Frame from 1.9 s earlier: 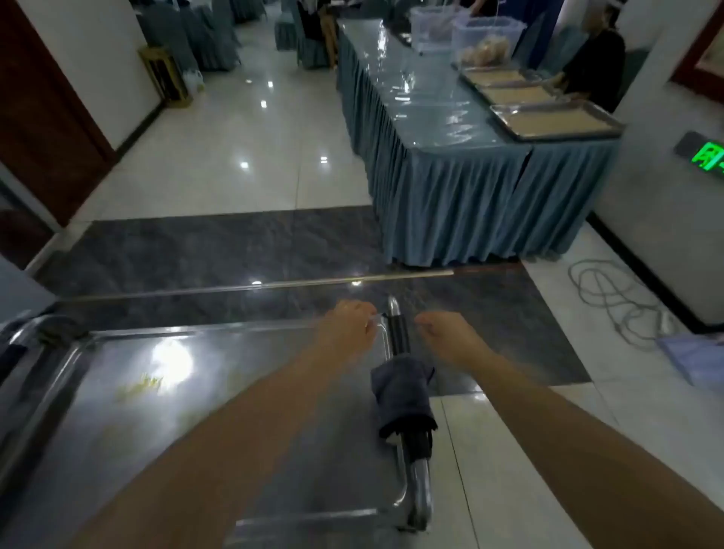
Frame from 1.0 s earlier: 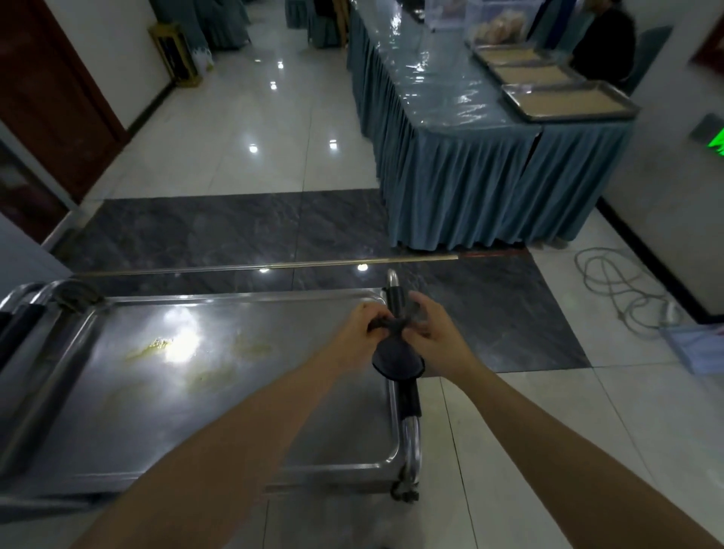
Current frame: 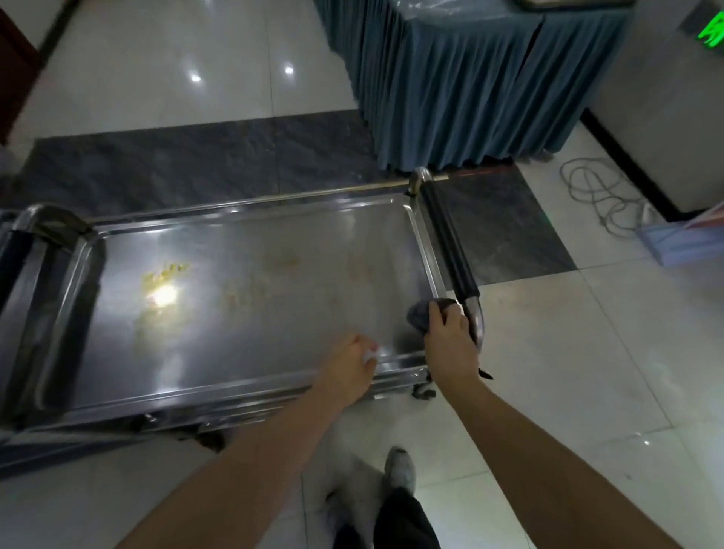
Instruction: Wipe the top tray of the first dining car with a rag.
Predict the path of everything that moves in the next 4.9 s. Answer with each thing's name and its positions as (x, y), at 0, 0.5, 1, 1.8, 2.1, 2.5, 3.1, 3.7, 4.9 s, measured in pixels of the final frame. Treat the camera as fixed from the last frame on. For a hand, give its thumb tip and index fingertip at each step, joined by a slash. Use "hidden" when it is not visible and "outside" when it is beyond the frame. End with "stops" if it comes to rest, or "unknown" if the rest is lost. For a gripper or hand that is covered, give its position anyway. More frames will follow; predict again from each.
dark gray rag: (434, 320) (415, 341) (420, 299) (415, 344) (399, 318) (381, 272) (380, 336) (359, 278) (330, 280)
left hand: (371, 356)/(373, 351) (377, 388)/(378, 366) (376, 382)/(373, 364) (357, 393)/(350, 375) (352, 386)/(349, 375) (352, 392)/(349, 375) (331, 390)/(327, 377) (318, 405)/(320, 383) (296, 408)/(297, 383)
right hand: (432, 343)/(437, 310) (404, 358)/(410, 333) (408, 304)/(418, 282) (404, 355)/(411, 333) (388, 323)/(394, 299) (368, 284)/(374, 260) (372, 353)/(374, 329) (346, 292)/(357, 267) (318, 291)/(329, 267)

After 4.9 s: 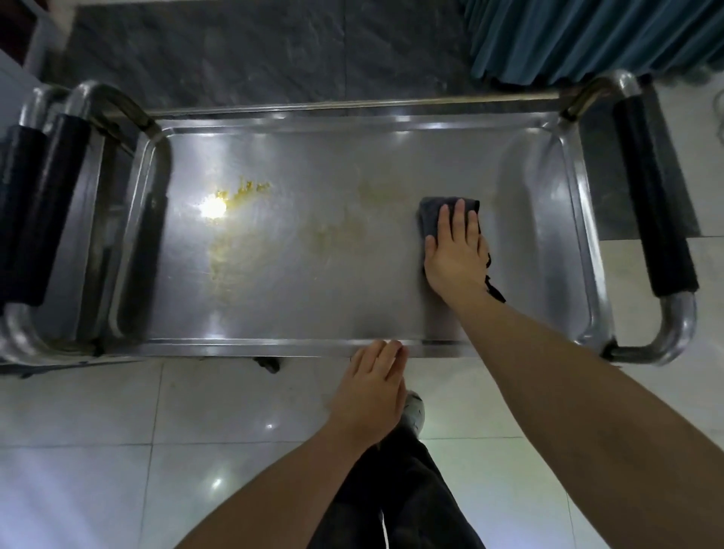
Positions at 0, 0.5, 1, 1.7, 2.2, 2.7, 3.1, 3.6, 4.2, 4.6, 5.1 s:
dark gray rag: (450, 228) (442, 315) (425, 245) (394, 319) (374, 249) (348, 261) (319, 312) (325, 222) (305, 306) (286, 283) (266, 222)
left hand: (400, 380)/(399, 350) (371, 377)/(367, 352) (358, 381)/(358, 351) (312, 382)/(315, 352) (303, 381)/(305, 350) (270, 382)/(274, 354) (248, 377)/(255, 350) (253, 376)/(256, 346) (227, 378)/(231, 349) (205, 373)/(211, 348) (168, 343)/(179, 316)
right hand: (432, 239)/(449, 210) (429, 338)/(439, 307) (409, 253)/(424, 227) (378, 337)/(394, 307) (357, 259)/(373, 231) (333, 275)/(348, 243) (301, 329)/(322, 300) (307, 231)/(325, 205) (289, 327)/(304, 297) (269, 297)/(283, 270) (248, 234)/(265, 207)

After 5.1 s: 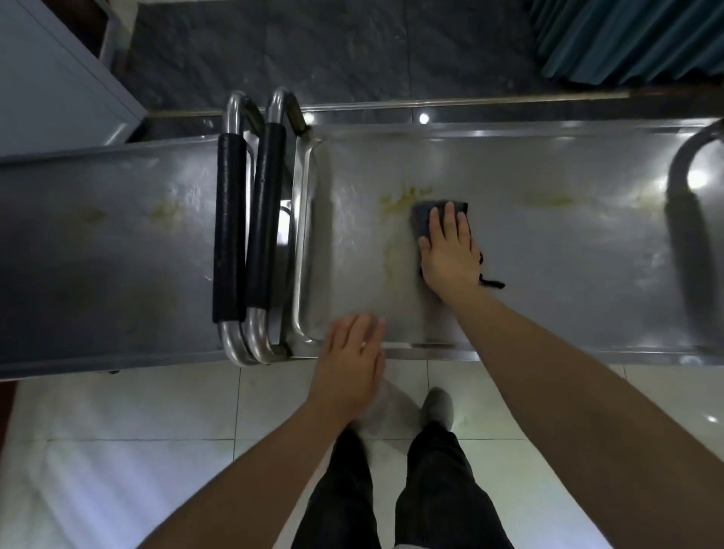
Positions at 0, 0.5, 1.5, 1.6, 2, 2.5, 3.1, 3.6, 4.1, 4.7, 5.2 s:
dark gray rag: (441, 229) (410, 306) (385, 306) (379, 311) (373, 250) (350, 227) (340, 286) (328, 207) (316, 323) (456, 342) (688, 347)
left hand: (377, 347)/(377, 321) (290, 252)/(290, 224) (290, 251)/(283, 220) (290, 252)/(284, 221) (287, 252)/(281, 221) (288, 253)/(280, 220) (264, 251)/(266, 220) (264, 250)/(266, 220) (264, 252)/(268, 221) (398, 348)/(395, 323) (628, 404)/(609, 378)
right hand: (425, 240)/(437, 213) (395, 326)/(406, 299) (370, 324)/(383, 296) (365, 331)/(378, 302) (358, 260)/(372, 232) (338, 239)/(350, 212) (327, 306)/(335, 273) (310, 220)/(322, 194) (303, 353)/(306, 319) (464, 386)/(451, 343) (693, 391)/(689, 343)

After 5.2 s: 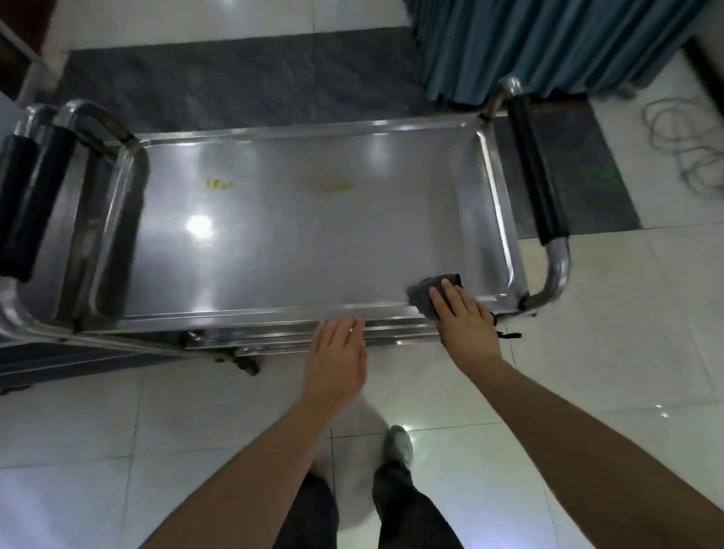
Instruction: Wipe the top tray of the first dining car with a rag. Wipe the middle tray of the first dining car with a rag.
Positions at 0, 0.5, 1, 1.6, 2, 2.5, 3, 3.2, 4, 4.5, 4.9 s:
dark gray rag: (439, 298) (483, 330) (447, 327) (449, 317) (453, 286) (442, 264) (424, 312) (426, 306) (419, 266) (421, 308) (404, 302)
left hand: (358, 342)/(357, 325) (401, 376)/(404, 357) (402, 362)/(401, 348) (396, 355)/(396, 337) (394, 345)/(395, 332) (394, 346)/(395, 331) (395, 348)/(395, 333) (395, 349)/(395, 333) (386, 345)/(383, 330) (384, 348)/(385, 334) (362, 348)/(360, 333)
right hand: (446, 336)/(439, 294) (478, 346)/(487, 321) (444, 354)/(446, 320) (441, 323)/(446, 308) (445, 289)/(451, 272) (434, 269)/(437, 253) (418, 320)/(420, 302) (421, 312)/(422, 294) (411, 272)/(413, 255) (414, 315)/(415, 297) (398, 309)/(399, 291)

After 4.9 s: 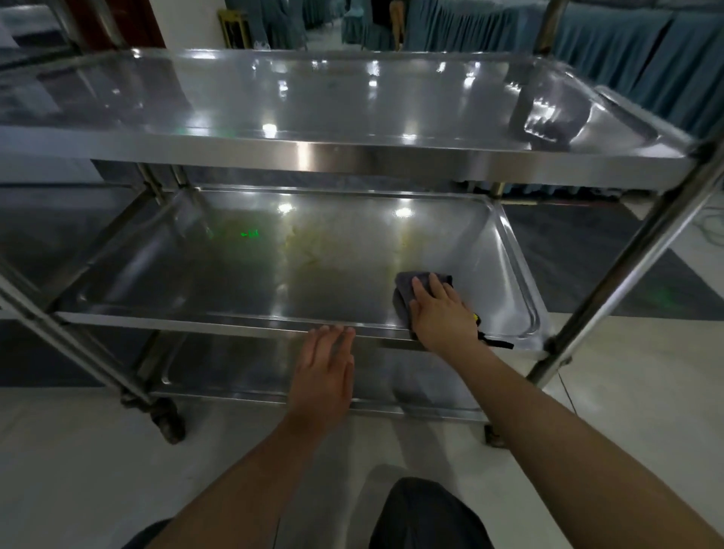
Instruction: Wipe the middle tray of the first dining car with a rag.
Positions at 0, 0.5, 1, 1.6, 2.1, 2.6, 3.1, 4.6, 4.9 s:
dark gray rag: (425, 293) (416, 243) (402, 286) (384, 273) (370, 241) (350, 293) (324, 282) (285, 289) (274, 277)
left hand: (345, 356)/(345, 329) (346, 358)/(345, 331) (340, 355)/(345, 329) (299, 353)/(303, 328) (301, 355)/(305, 328) (249, 343)/(258, 318) (226, 341)/(240, 323) (187, 347)/(199, 322) (184, 340)/(196, 320)
right hand: (415, 298)/(417, 278) (405, 245)/(410, 231) (392, 292)/(396, 272) (373, 275)/(381, 258) (358, 243)/(366, 228) (337, 298)/(347, 279) (312, 285)/(326, 267) (271, 296)/(287, 277) (261, 281)/(276, 262)

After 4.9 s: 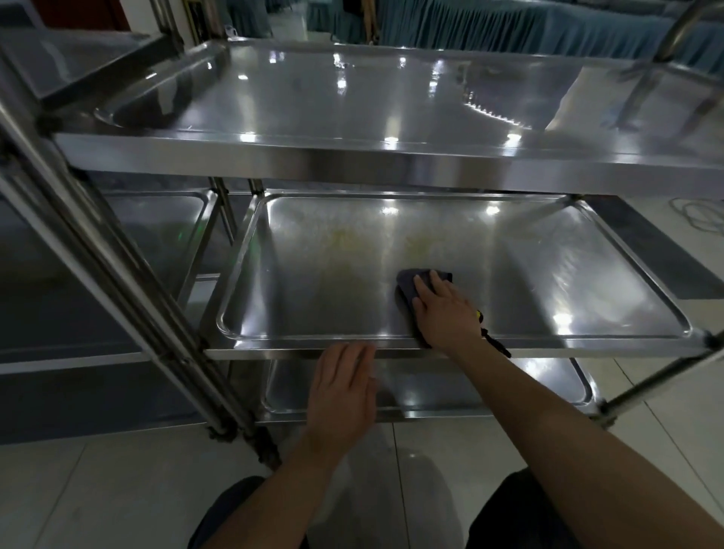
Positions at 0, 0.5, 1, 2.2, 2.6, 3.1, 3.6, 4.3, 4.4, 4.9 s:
dark gray rag: (427, 291) (406, 249) (405, 294) (341, 260) (343, 300) (321, 284) (304, 244) (268, 313) (261, 310) (269, 248)
left hand: (365, 368)/(366, 345) (367, 369)/(368, 345) (346, 379)/(354, 346) (311, 375)/(315, 345) (292, 375)/(299, 344) (255, 369)/(257, 344) (252, 366)/(257, 343) (232, 376)/(234, 351) stops
right hand: (417, 297)/(420, 275) (396, 253)/(400, 236) (396, 303)/(399, 281) (329, 266)/(333, 247) (334, 308)/(336, 287) (310, 290)/(315, 268) (289, 248)/(295, 231) (257, 325)/(259, 301) (253, 319)/(253, 296) (257, 253)/(262, 238)

